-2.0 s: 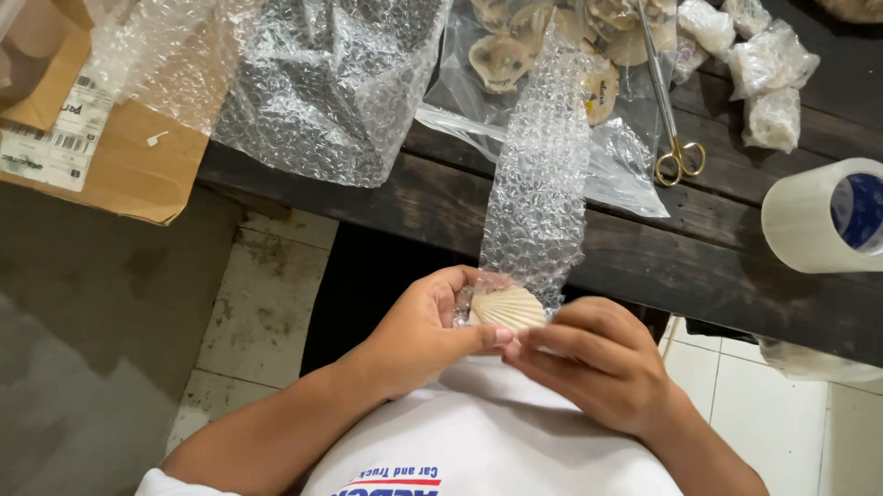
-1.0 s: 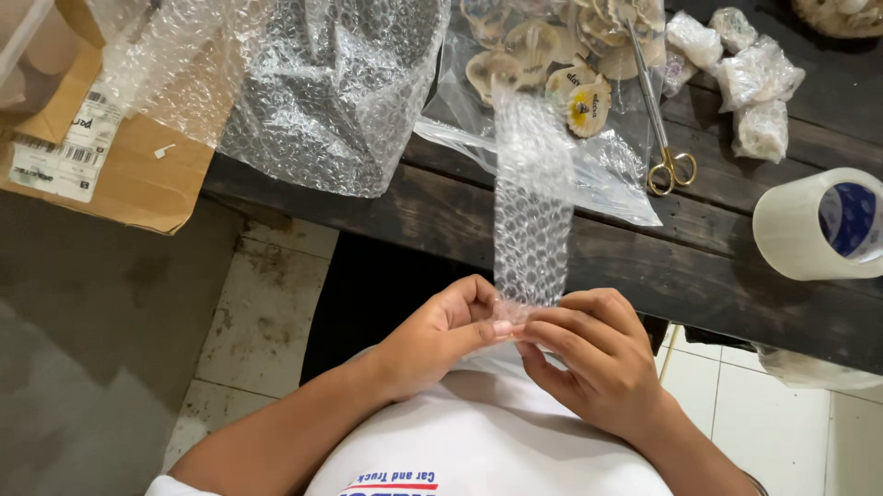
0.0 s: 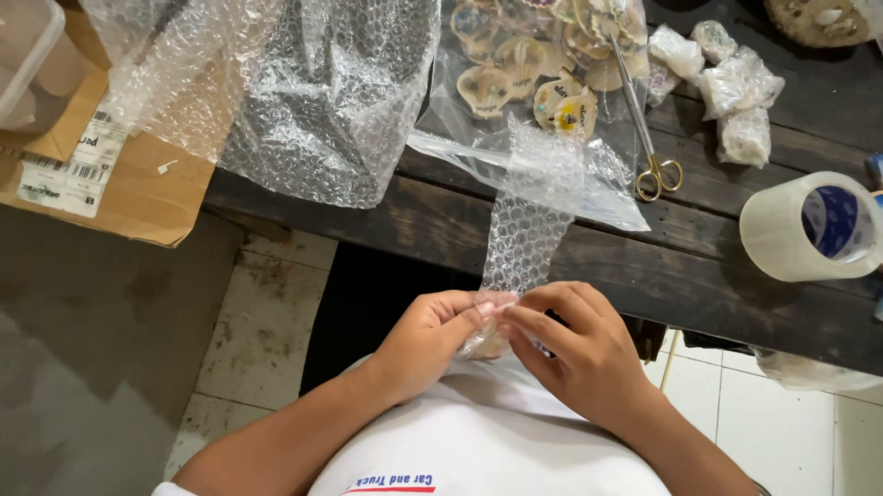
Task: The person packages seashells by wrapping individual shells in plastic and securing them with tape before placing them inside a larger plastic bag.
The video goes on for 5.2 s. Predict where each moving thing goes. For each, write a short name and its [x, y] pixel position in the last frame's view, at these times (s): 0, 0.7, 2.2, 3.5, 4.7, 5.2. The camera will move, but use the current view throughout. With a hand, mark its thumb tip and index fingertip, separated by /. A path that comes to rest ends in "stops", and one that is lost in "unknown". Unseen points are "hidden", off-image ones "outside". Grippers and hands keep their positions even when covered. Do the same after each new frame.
cream scallop shell: [488, 335] [490, 336] [496, 327] [515, 314] [508, 330] [503, 336]
bubble wrap strip: [530, 231] [530, 232] [532, 231] [534, 226] [514, 244] [500, 255]
left hand: [491, 308]/[515, 296] [482, 300]/[507, 288] [482, 291]/[511, 280] [473, 296]/[504, 292] [506, 331]/[522, 307] [492, 319]/[511, 308]
right hand: [508, 327]/[503, 313] [488, 359]/[490, 307] [492, 355]/[516, 303] [548, 318]/[538, 303] [524, 336]/[532, 313] [522, 397]/[542, 342]

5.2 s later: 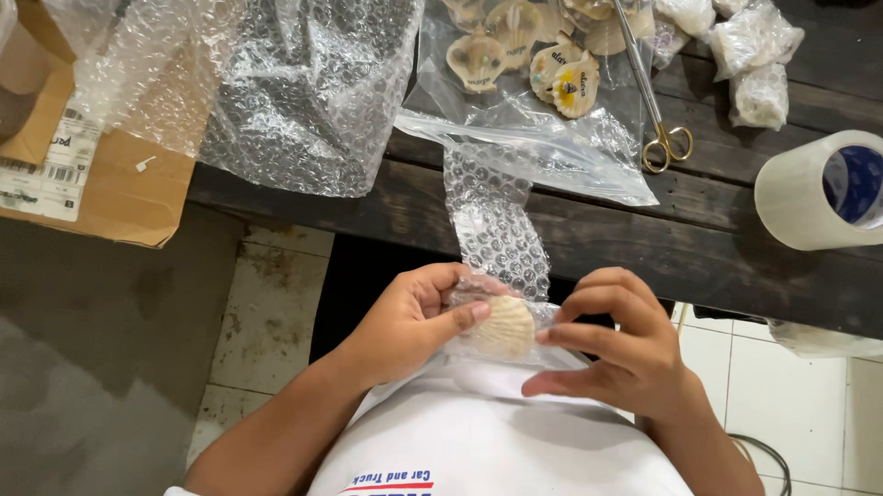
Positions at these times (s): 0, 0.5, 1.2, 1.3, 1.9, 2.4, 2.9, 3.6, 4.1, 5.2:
cream scallop shell: [502, 327] [512, 349] [513, 303] [511, 299] [508, 316] [509, 263] [502, 261] [489, 281] [474, 293] [437, 343]
bubble wrap strip: [497, 241] [521, 264] [589, 236] [595, 238] [607, 216] [550, 170] [505, 158] [501, 169] [502, 198] [483, 254]
shell with yellow painting: [574, 87] [574, 87] [574, 87] [574, 87] [574, 87] [574, 87] [574, 87] [574, 87] [574, 87] [520, 216]
left hand: [490, 309]/[510, 296] [503, 329]/[521, 306] [502, 311]/[514, 288] [499, 311]/[513, 287] [509, 329]/[508, 255] [506, 274]/[505, 234] [503, 265]/[493, 232] [488, 260]/[494, 227] [476, 271]/[478, 231] [443, 322]/[459, 289]
right hand: [525, 389]/[543, 332] [570, 290]/[531, 291] [590, 267]/[574, 253] [588, 278]/[570, 264] [610, 245]/[587, 232] [647, 160]/[628, 161] [501, 296]/[516, 252] [560, 266]/[563, 242] [613, 112]/[619, 104] [534, 211]/[526, 197]

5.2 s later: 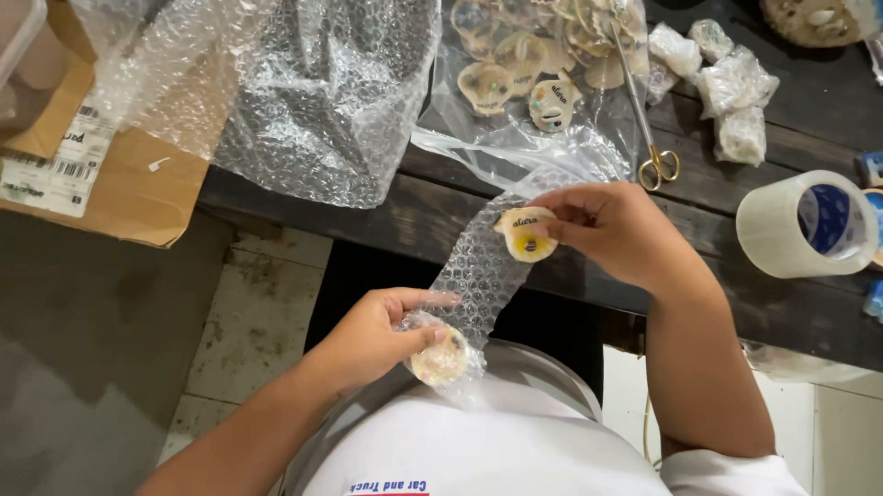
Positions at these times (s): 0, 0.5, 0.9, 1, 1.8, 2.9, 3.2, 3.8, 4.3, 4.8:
cream scallop shell: [437, 354] [472, 359] [488, 348] [492, 347] [466, 335] [475, 344] [474, 344] [482, 348] [486, 348] [503, 293]
bubble wrap strip: [486, 269] [533, 255] [535, 243] [537, 240] [522, 231] [540, 252] [538, 253] [550, 257] [554, 252] [574, 216]
shell with yellow painting: [528, 233] [583, 130] [581, 139] stops
gold-handled scissors: [643, 124] [643, 124] [643, 124] [639, 123] [665, 174] [578, 376] [579, 375] [564, 363] [559, 359] [553, 292]
left hand: [445, 333]/[461, 301] [481, 336]/[490, 267] [492, 322]/[498, 246] [494, 321]/[507, 255] [467, 313]/[481, 253] [479, 320]/[498, 262] [482, 323]/[499, 264] [490, 327]/[501, 240] [494, 326]/[473, 210] [514, 271]/[485, 141]
right hand: [537, 229]/[529, 216] [588, 115]/[591, 111] [646, 181]/[654, 168] [648, 183]/[657, 167] [685, 224]/[719, 247] [630, 442]/[625, 429] [638, 424]/[636, 430] [600, 414]/[614, 425] [585, 409]/[604, 416] [576, 355]/[583, 355]

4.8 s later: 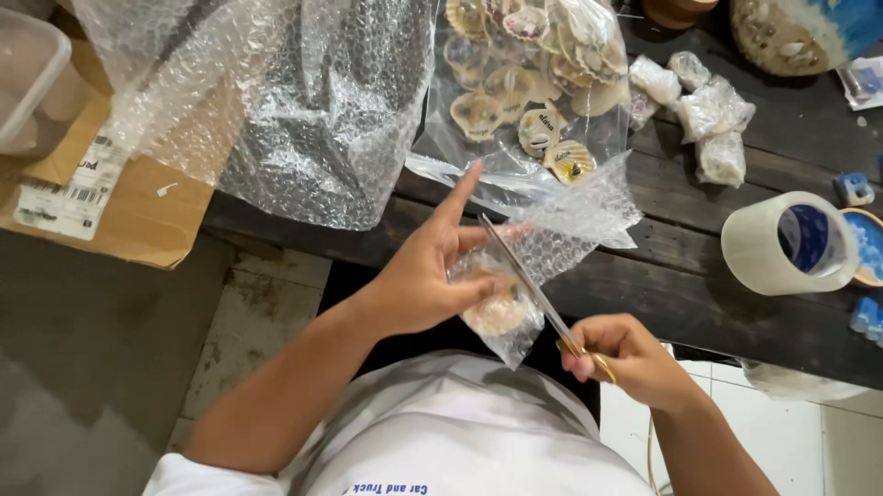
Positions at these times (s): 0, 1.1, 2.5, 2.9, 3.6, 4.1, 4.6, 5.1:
cream scallop shell: [495, 303] [472, 251] [536, 295] [530, 277] [535, 274] [535, 279] [532, 293] [525, 286]
bubble wrap strip: [561, 229] [538, 162] stops
gold-handled scissors: [545, 303] [672, 186] stops
left hand: [505, 282]/[477, 159] [465, 237]/[413, 166] [526, 277]/[548, 263] [515, 262]/[530, 245] [518, 259]/[527, 236] [527, 265]/[535, 240] [528, 276]/[545, 268] [514, 270]/[533, 265]
right hand: [570, 366]/[577, 367] [681, 239]/[706, 233] [563, 284]/[558, 262] [569, 282]/[568, 235] [574, 282]/[575, 273] [580, 278]/[581, 242] [559, 294]/[557, 264] [557, 282]/[546, 256]

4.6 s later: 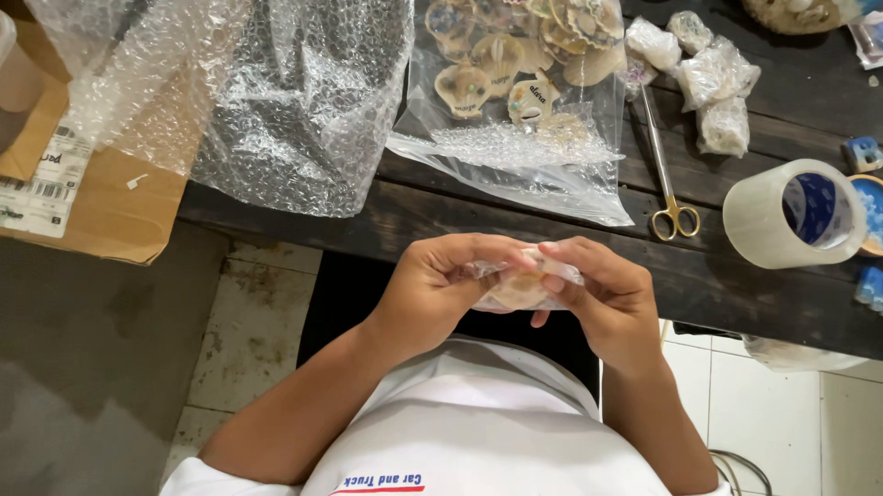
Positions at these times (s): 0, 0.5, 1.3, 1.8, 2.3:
cream scallop shell: [519, 284] [511, 277] [514, 261] [500, 260] [510, 260]
left hand: [513, 267]/[531, 259] [499, 261]/[518, 256] [496, 247]/[506, 236] [484, 245]/[497, 230] [487, 248]/[500, 234]
right hand: [547, 284]/[544, 253] [545, 272]/[532, 245] [531, 251]/[531, 212] [512, 259]/[513, 206] [579, 256]/[517, 215]

